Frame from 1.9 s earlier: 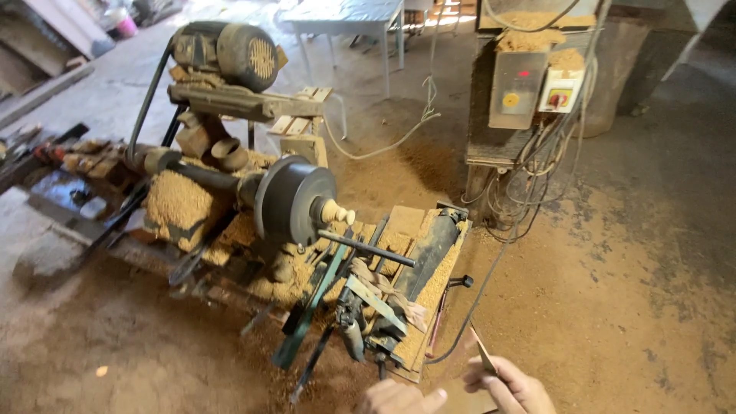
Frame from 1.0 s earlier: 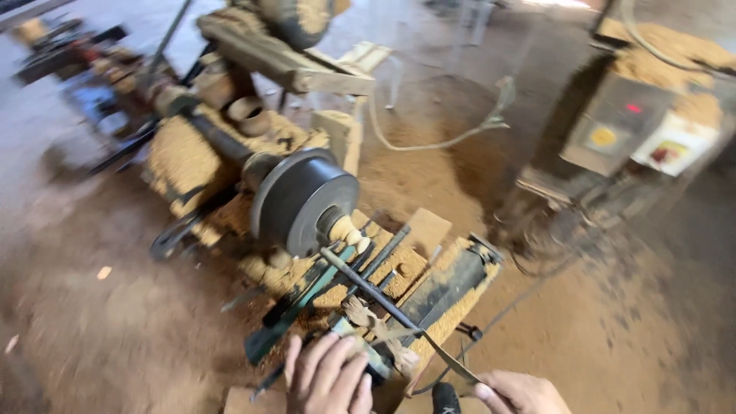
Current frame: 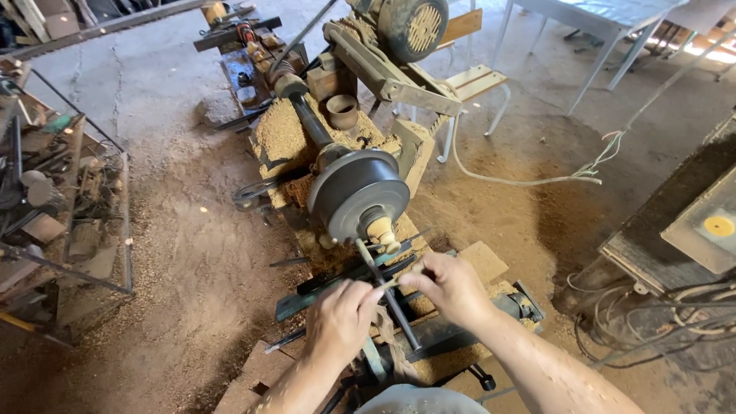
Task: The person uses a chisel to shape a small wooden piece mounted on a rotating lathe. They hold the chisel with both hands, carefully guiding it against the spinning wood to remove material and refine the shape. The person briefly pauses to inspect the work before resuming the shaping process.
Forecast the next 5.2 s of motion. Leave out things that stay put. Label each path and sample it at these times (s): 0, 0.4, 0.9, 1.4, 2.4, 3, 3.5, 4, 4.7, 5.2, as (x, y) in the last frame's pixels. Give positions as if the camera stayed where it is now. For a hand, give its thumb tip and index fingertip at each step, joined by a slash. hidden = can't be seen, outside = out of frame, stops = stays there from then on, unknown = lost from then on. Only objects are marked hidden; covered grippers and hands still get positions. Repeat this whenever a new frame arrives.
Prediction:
long sandpaper strip: (391, 283) (387, 250) (387, 250) (388, 250) (376, 247) (376, 245) (375, 247) (380, 251) (374, 240) (376, 245)
left hand: (377, 291)/(372, 294) (384, 260)/(374, 274) (385, 255)/(370, 265) (383, 255)/(371, 262) (371, 249)/(361, 263) (365, 250)/(358, 265) (368, 253)/(358, 266) (372, 257)/(362, 268) (360, 254)/(362, 259) (362, 255)/(364, 261)
right hand: (401, 282)/(415, 283) (399, 248)/(417, 245) (397, 249)/(416, 249) (399, 250)/(417, 253) (386, 242)/(408, 252) (384, 234)/(405, 248) (381, 235)/(402, 252) (394, 252)/(411, 257) (395, 236)/(409, 250) (396, 246)/(391, 242)

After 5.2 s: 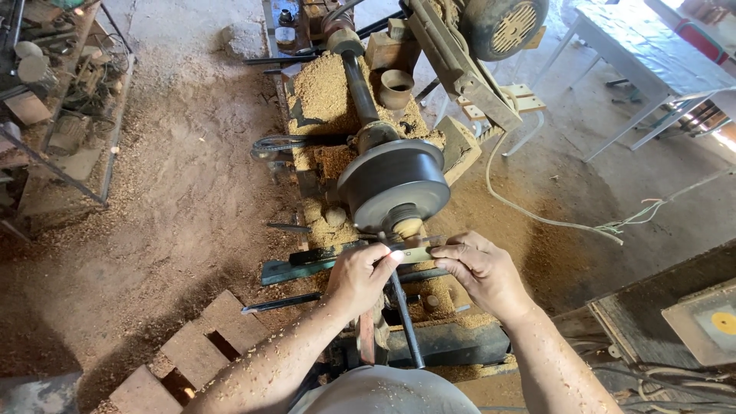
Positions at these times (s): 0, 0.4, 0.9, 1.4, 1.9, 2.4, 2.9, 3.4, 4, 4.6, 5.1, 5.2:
long sandpaper strip: (414, 253) (416, 249) (419, 242) (422, 244) (421, 249) (429, 255) (423, 252) (419, 241) (416, 241) (412, 244) (423, 243) (422, 239)
left hand: (396, 259)/(395, 265) (397, 258)/(397, 267) (392, 258)/(410, 247) (395, 258)/(413, 249) (393, 261)/(417, 249) (398, 266)/(421, 256) (394, 262)/(414, 252) stops
right hand: (437, 261)/(433, 255) (430, 250)/(431, 249) (427, 244)/(425, 247) (431, 252)/(428, 250) (433, 267)/(432, 263) (438, 253)/(444, 249) (432, 243)/(442, 254) (424, 240)/(438, 251) (423, 239)/(440, 246) (422, 236)/(437, 245) (439, 237)/(449, 261) (439, 233)/(447, 257)

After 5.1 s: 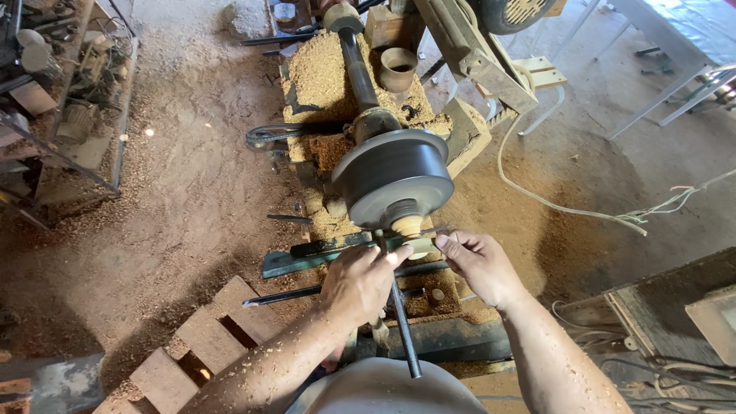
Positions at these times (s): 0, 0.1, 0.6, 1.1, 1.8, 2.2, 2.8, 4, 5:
left hand: (387, 269)/(408, 251) (387, 264)/(406, 249) (383, 252)/(402, 240) (385, 253)/(400, 244) (384, 252)/(399, 242) (386, 269)/(406, 249) (384, 269)/(409, 250) (379, 272)/(398, 254) (386, 277)/(405, 262)
right hand: (437, 239)/(448, 264) (437, 235)/(445, 261) (430, 229)/(433, 257) (428, 226)/(431, 254) (427, 225)/(432, 253) (432, 235)/(439, 256) (432, 239)/(441, 257) (426, 241)/(437, 261) (432, 253)/(438, 268)

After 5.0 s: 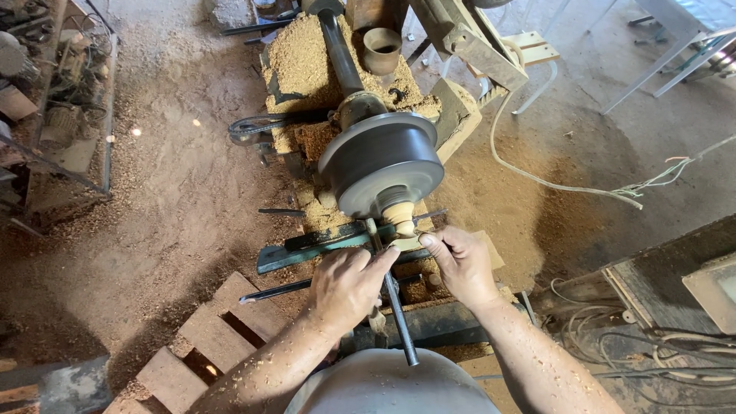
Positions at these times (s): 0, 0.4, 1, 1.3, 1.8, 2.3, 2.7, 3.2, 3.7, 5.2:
long sandpaper strip: (406, 244) (407, 244) (402, 231) (397, 232) (396, 236) (352, 315) (220, 342) (279, 246) (330, 233) (323, 234)
left hand: (378, 267)/(396, 251) (378, 264)/(397, 251) (370, 259)/(387, 244) (370, 261)/(384, 244) (370, 258)/(384, 244) (305, 317)/(312, 288) (269, 348)/(283, 313) (286, 264)/(285, 238) (331, 240)/(339, 224) (328, 205)/(315, 187)
right hand: (424, 239)/(430, 255) (427, 243)/(433, 257) (416, 224)/(426, 244) (413, 225)/(422, 244) (417, 230)/(427, 244) (414, 334)/(435, 338) outside/(311, 395) (311, 352)/(332, 355) (322, 360)/(351, 370) (357, 347)/(369, 362)

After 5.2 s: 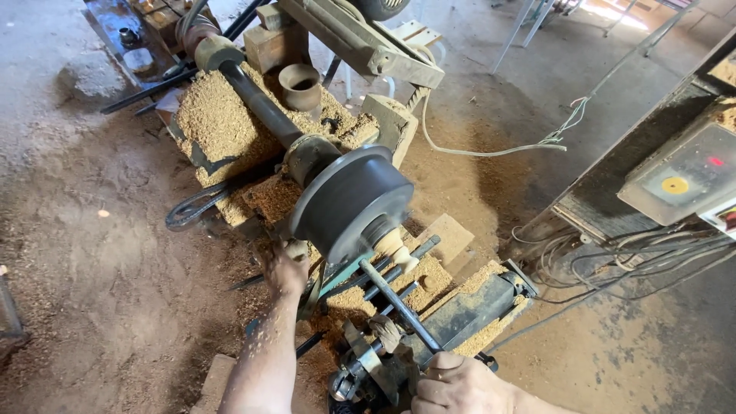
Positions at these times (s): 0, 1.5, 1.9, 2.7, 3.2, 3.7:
brown abrasive wad: (296, 248) (438, 285) (437, 274) (428, 273) stops
left hand: (303, 255)/(282, 242) (444, 305)/(425, 290) (443, 293)/(422, 282) (440, 288)/(420, 285) (437, 290)/(415, 288) (437, 297)/(420, 301)
right hand: (412, 398)/(428, 405) (449, 293)/(438, 281) (449, 285)/(442, 273) (437, 276)/(433, 276) (430, 273)/(433, 277) (435, 283)/(429, 263)

